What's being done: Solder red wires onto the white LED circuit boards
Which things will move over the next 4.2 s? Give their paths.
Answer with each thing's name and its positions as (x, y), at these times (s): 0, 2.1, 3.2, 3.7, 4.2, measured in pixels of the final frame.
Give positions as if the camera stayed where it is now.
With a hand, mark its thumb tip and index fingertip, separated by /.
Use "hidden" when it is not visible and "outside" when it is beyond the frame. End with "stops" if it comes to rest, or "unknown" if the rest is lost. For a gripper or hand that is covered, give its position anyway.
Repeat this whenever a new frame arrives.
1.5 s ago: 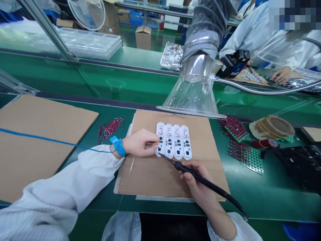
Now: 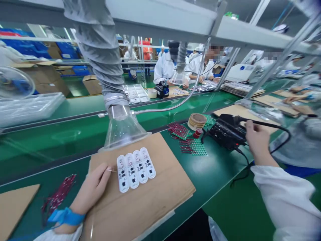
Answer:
green circuit board with red wires: (194, 147) (194, 147) (194, 147) (194, 154) (188, 156)
thin silver solder wire: (110, 170) (128, 157) (112, 189) outside outside
left hand: (111, 169)/(107, 179) (137, 159)/(135, 161) (133, 153)/(133, 157) (55, 180)/(59, 178) (79, 170)/(74, 173)

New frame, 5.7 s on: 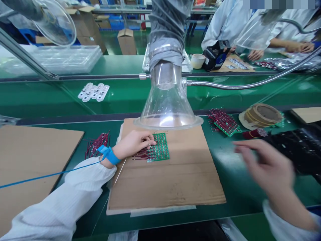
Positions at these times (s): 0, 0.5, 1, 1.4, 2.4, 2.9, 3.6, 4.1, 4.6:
black soldering iron: hidden hidden (233, 139) (196, 146) (193, 153) (192, 153) (191, 152) (197, 147) (190, 146)

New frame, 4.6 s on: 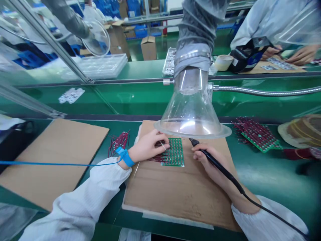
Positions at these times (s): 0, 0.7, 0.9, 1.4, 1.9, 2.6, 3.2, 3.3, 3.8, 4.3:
thin silver solder wire: (163, 145) (108, 185) (109, 182) (104, 185) (110, 137) (108, 138) (161, 155) stops
left hand: (166, 145)/(165, 146) (117, 134)/(116, 138) (119, 134)/(118, 137) (116, 136)/(115, 138) (116, 136)/(117, 134) (119, 134)/(118, 136) (168, 152)/(165, 154) stops
right hand: (194, 149)/(192, 151) (195, 151)/(191, 150) (195, 151)/(192, 150) (197, 151)/(193, 150) (197, 150)/(192, 151) (197, 151)/(193, 148) (201, 152)/(204, 154) (202, 152)/(203, 155) (197, 157)/(199, 159) (195, 158)/(196, 159)

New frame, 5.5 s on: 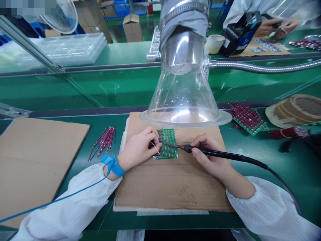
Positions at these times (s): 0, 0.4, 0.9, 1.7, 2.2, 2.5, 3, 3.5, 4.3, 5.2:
black soldering iron: (203, 151) (209, 146) (209, 145) (209, 145) (209, 146) (207, 147) (204, 150) (204, 150) (202, 154) (200, 155)
thin silver solder wire: (155, 148) (155, 147) (106, 129) (93, 171) (158, 154) (155, 148) (157, 149) stops
left hand: (159, 144)/(156, 146) (160, 144)/(156, 146) (119, 126)/(111, 129) (111, 119)/(109, 123) (166, 146)/(160, 149) (160, 141)/(155, 147) (158, 143)/(156, 149) (158, 145)/(156, 150) stops
right hand: (190, 147)/(192, 148) (197, 141)/(198, 141) (197, 139)/(196, 137) (197, 139)/(196, 137) (197, 139)/(196, 138) (195, 142)/(194, 141) (193, 146)/(191, 143) (192, 147)/(191, 144) (189, 149)/(189, 150) (187, 152)/(187, 150)

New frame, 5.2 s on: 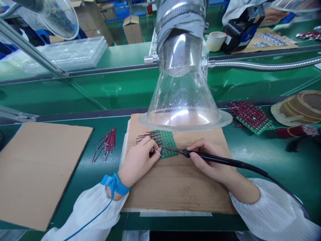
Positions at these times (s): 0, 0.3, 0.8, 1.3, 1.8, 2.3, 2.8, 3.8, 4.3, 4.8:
black soldering iron: (202, 156) (201, 156) (201, 154) (201, 155) (207, 150) (205, 146) (206, 147) (206, 149) (207, 157) (205, 159)
thin silver solder wire: (158, 152) (158, 152) (158, 152) (158, 152) (158, 151) (101, 132) (100, 134) (142, 152) (152, 158) (153, 160)
left hand: (158, 147)/(155, 153) (158, 148)/(155, 152) (158, 148)/(155, 153) (158, 147)/(155, 152) (158, 148)/(156, 152) (112, 131)/(107, 132) (109, 133)/(108, 135) (145, 147)/(147, 149) (159, 152)/(155, 156) (159, 153)/(155, 157)
right hand: (189, 153)/(189, 151) (188, 153)/(187, 151) (188, 151)/(188, 149) (189, 151)/(188, 150) (195, 145)/(193, 143) (195, 144)/(192, 140) (195, 142)/(191, 139) (195, 144)/(191, 141) (192, 151)/(189, 153) (190, 153)/(188, 155)

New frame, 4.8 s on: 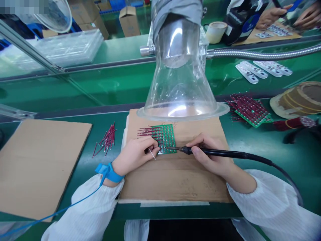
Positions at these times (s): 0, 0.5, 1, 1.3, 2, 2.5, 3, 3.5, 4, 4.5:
black soldering iron: (203, 151) (202, 152) (203, 150) (202, 151) (204, 146) (197, 147) (201, 144) (206, 151) (205, 158) (204, 159)
thin silver solder wire: (152, 154) (153, 153) (154, 153) (154, 153) (155, 151) (106, 130) (123, 136) (152, 154) (155, 156) (157, 157)
left hand: (158, 147)/(154, 151) (157, 147)/(152, 151) (157, 147)/(153, 151) (157, 147)/(153, 151) (157, 148)/(155, 151) (113, 131)/(110, 132) (131, 133)/(129, 135) (158, 148)/(159, 151) (159, 150)/(156, 154) (158, 150)/(156, 153)
right hand: (189, 147)/(187, 149) (188, 148)/(187, 149) (189, 145)/(187, 148) (188, 147)/(186, 148) (193, 141)/(191, 140) (184, 145)/(181, 146) (188, 140)/(184, 139) (192, 150)/(195, 148) (192, 153)/(194, 157) (191, 153)/(193, 157)

